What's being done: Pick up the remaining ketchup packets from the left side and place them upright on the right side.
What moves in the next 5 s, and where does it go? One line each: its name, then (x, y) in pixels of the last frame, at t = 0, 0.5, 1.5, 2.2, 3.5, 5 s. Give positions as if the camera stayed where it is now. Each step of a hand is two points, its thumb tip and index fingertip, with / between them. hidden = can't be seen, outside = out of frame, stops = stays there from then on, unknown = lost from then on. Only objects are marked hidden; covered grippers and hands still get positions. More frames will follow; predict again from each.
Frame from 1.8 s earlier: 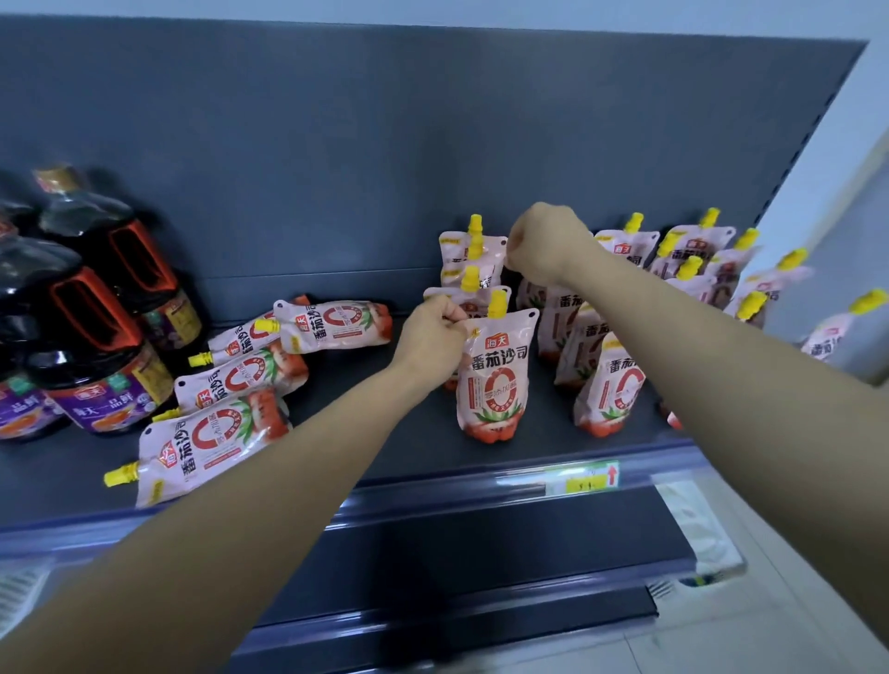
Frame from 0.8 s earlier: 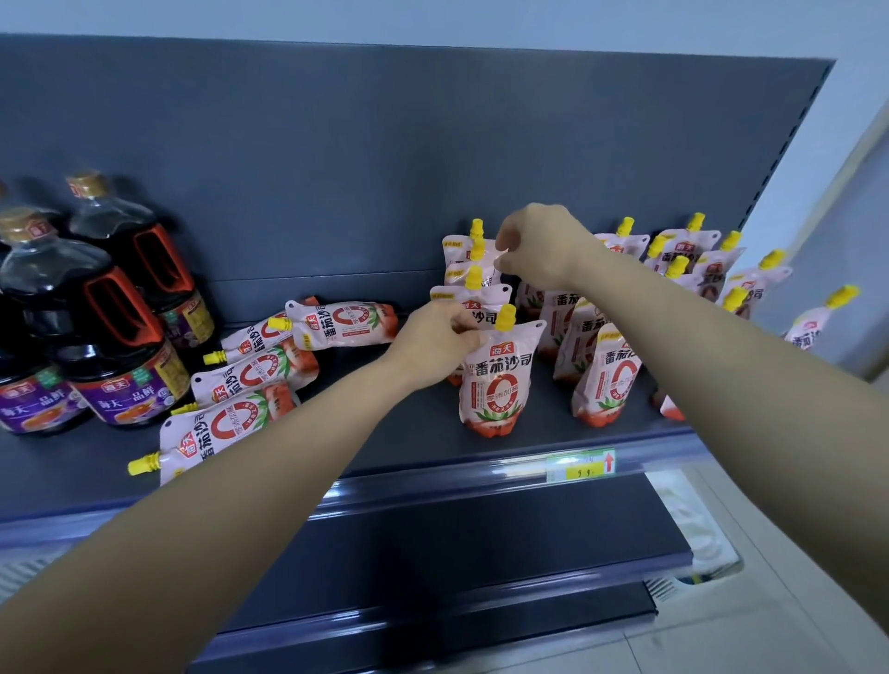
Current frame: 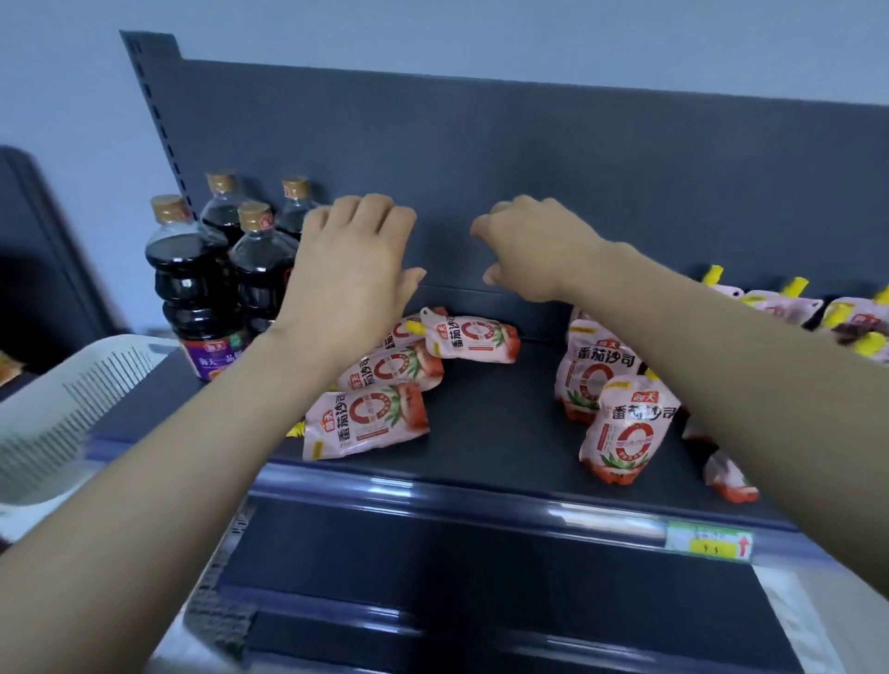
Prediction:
pink ketchup pouch with yellow cap: (469, 338) (469, 338) (476, 335) (495, 310) (512, 288) (512, 288)
pink ketchup pouch with yellow cap: (364, 420) (364, 420) (364, 421) (452, 364) (494, 332) (497, 340)
left hand: (409, 276)/(396, 225) (361, 343)/(350, 304) (312, 431)/(291, 417) (426, 320)/(418, 319) (485, 292)/(479, 280) (355, 383)/(346, 380)
right hand: (492, 263)/(486, 232) (443, 304)/(408, 303) (444, 324)/(441, 308) (509, 279)/(501, 276) (518, 234)/(505, 219) (382, 354)/(373, 325)

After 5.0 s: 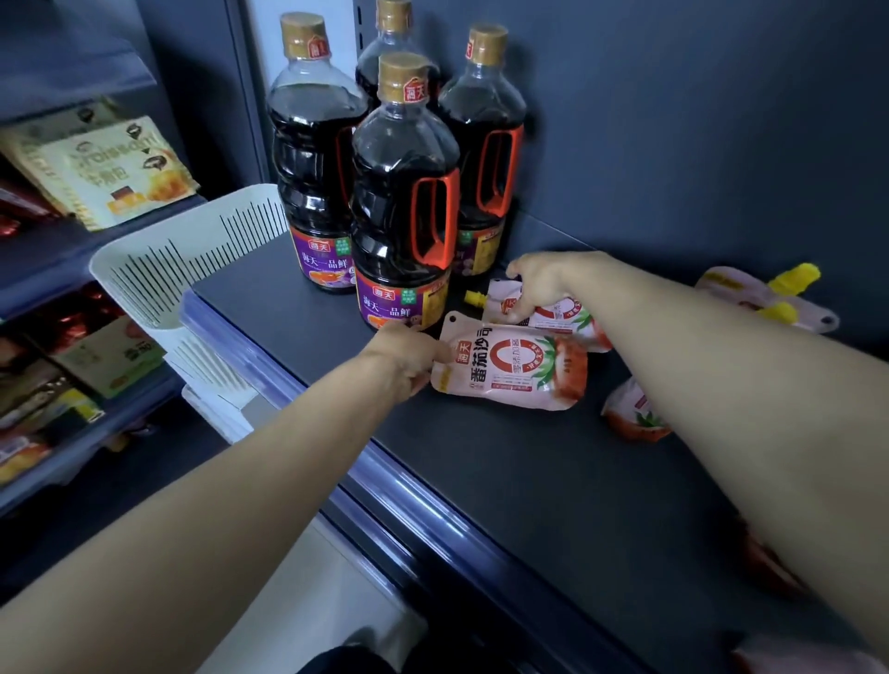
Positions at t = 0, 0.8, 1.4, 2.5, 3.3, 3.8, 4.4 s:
pink ketchup pouch with yellow cap: (545, 311) (574, 296) (541, 362) (713, 473) outside outside hidden
pink ketchup pouch with yellow cap: (510, 363) (520, 356) (443, 386) (603, 557) (728, 659) (728, 659) hidden
left hand: (455, 358)/(446, 348) (465, 314)/(472, 311) (461, 302)/(458, 303) (629, 470)/(612, 472) outside unknown
right hand: (507, 326)/(514, 280) (537, 281)/(551, 252) (572, 306)/(586, 298) (804, 423)/(769, 370) outside unknown

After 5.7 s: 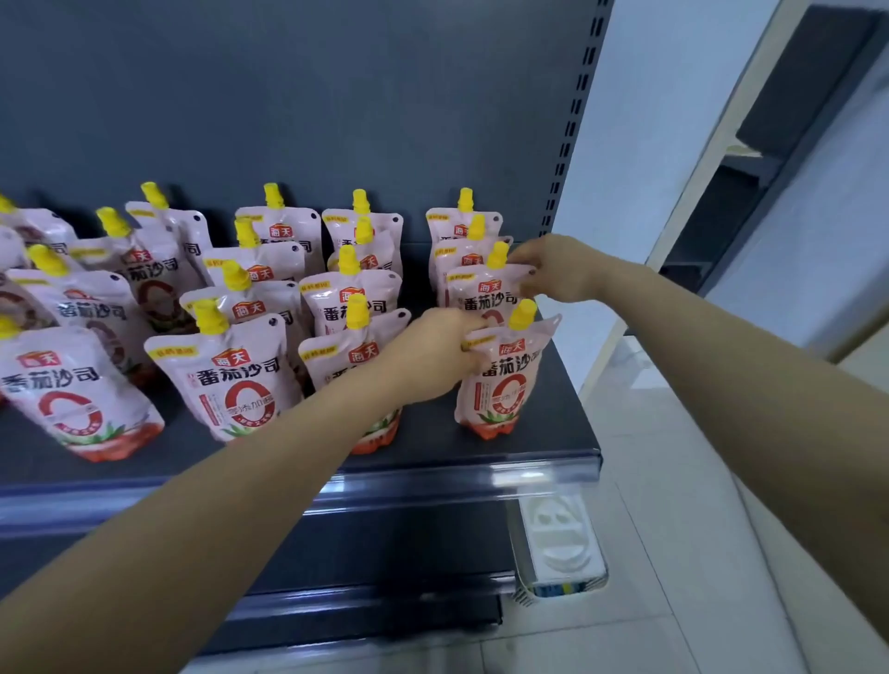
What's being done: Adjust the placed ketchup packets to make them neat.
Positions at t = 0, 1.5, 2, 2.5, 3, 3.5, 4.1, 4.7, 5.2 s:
pink ketchup pouch with yellow cap: (501, 378) (518, 397) stops
pink ketchup pouch with yellow cap: (489, 292) (515, 317) (513, 316) (510, 316) (514, 318) (513, 324) (507, 326) stops
pink ketchup pouch with yellow cap: (465, 258) (465, 258) (465, 258) (465, 258) (465, 258) (476, 260) (502, 263) (510, 262) (514, 263)
left hand: (484, 359)/(476, 357) (500, 377)/(499, 366) (496, 377)/(492, 365) (497, 378)/(494, 367) (497, 313)/(493, 290) (494, 326)/(471, 322) (502, 304)/(493, 307) (499, 301)/(466, 308) (496, 309)/(493, 310)
right hand: (517, 288)/(508, 281) (523, 316)/(538, 318) (523, 319)/(532, 324) (527, 324)/(530, 325) (543, 240)/(526, 226) (487, 255)/(508, 264) (504, 250)/(506, 261) (511, 250)/(520, 267) (548, 223)/(528, 233)

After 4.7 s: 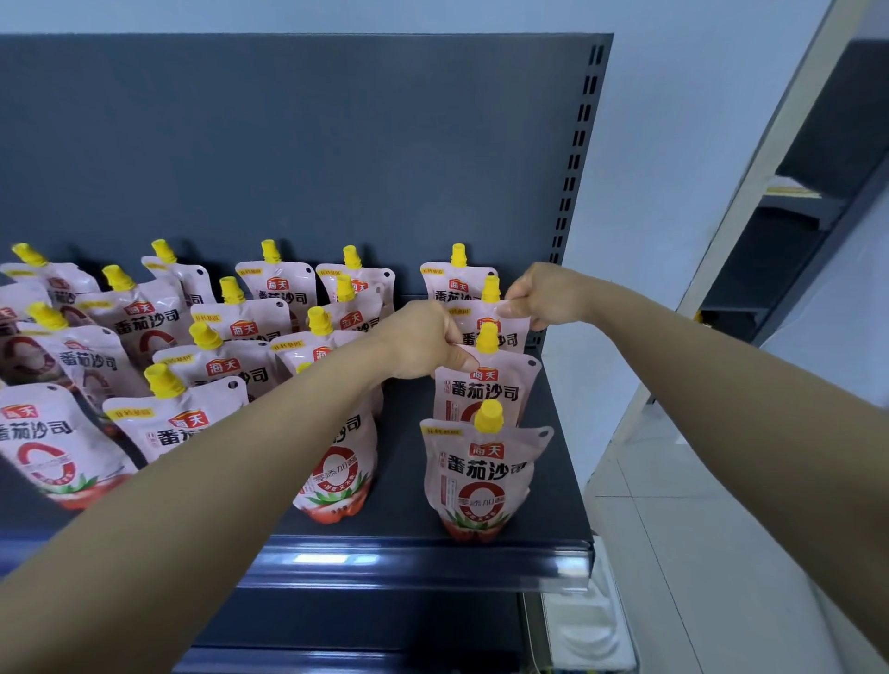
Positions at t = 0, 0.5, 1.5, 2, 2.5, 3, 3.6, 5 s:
pink ketchup pouch with yellow cap: (489, 325) (490, 327) (491, 332) (492, 330) (494, 326) (490, 329) (471, 338) (471, 338)
pink ketchup pouch with yellow cap: (457, 283) (457, 283) (488, 282) (491, 281) (471, 294) stops
pink ketchup pouch with yellow cap: (336, 459) (336, 459) (336, 459) (336, 459) (336, 459) (336, 459) (336, 459) (319, 477)
pink ketchup pouch with yellow cap: (314, 349) (314, 349) (314, 349) (314, 349) (314, 349) (314, 349) (314, 349) (343, 361)
left hand: (477, 366)/(444, 371) (468, 377)/(468, 376) (466, 325)/(459, 328) (465, 324)/(456, 327) (475, 369)/(471, 358) (468, 339)/(463, 340) (473, 447)/(471, 446) (291, 443)/(280, 451)
right hand: (498, 309)/(510, 327) (538, 282)/(520, 290) (512, 281)/(517, 284) (524, 260)/(525, 265) (526, 264)/(517, 279) (541, 290)/(538, 303) (531, 315)/(527, 322) (353, 344)/(370, 337)

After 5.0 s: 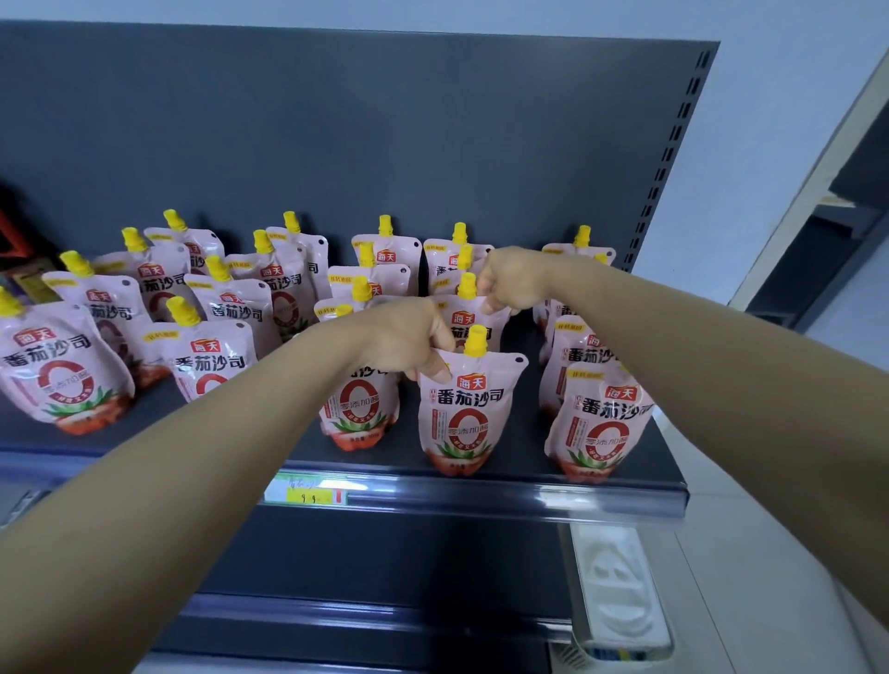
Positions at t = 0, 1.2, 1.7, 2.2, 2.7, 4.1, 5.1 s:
pink ketchup pouch with yellow cap: (469, 320) (470, 333) (474, 337) stops
pink ketchup pouch with yellow cap: (456, 285) (467, 282) (479, 290) (480, 287) (474, 287) (479, 285) (452, 292)
left hand: (448, 378)/(451, 380) (449, 308)/(444, 309) (454, 308)/(455, 308) (458, 313)/(450, 314) (447, 270)/(450, 264) (455, 285)/(440, 266) (331, 364)/(303, 350)
right hand: (482, 303)/(489, 301) (477, 270)/(471, 265) (486, 280)/(491, 278) (492, 279)/(501, 278) (482, 250)/(480, 243) (514, 227)/(514, 232) (374, 317)/(381, 305)

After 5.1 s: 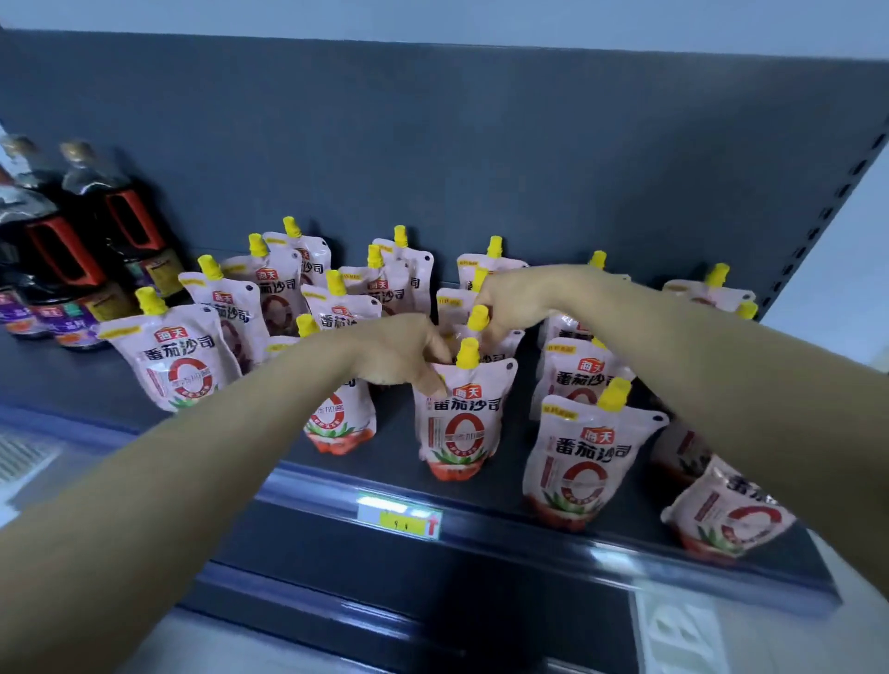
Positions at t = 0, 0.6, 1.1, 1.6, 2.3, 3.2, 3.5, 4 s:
pink ketchup pouch with yellow cap: (463, 417) (438, 436) stops
pink ketchup pouch with yellow cap: (482, 345) (462, 358) (443, 357) (459, 359) (462, 358) (459, 368) stops
left hand: (446, 397)/(425, 383) (424, 406)/(396, 404) (388, 328)/(415, 335) (432, 346)/(430, 346) (436, 351)/(416, 356) (455, 305)/(453, 303) (457, 311)/(435, 298) (458, 308)/(437, 306)
right hand: (485, 347)/(495, 336) (467, 356)/(483, 344) (526, 297)/(504, 295) (489, 296)/(506, 292) (479, 306)/(502, 303) (510, 266)/(524, 254) (504, 268)/(520, 270) (502, 268)/(518, 264)

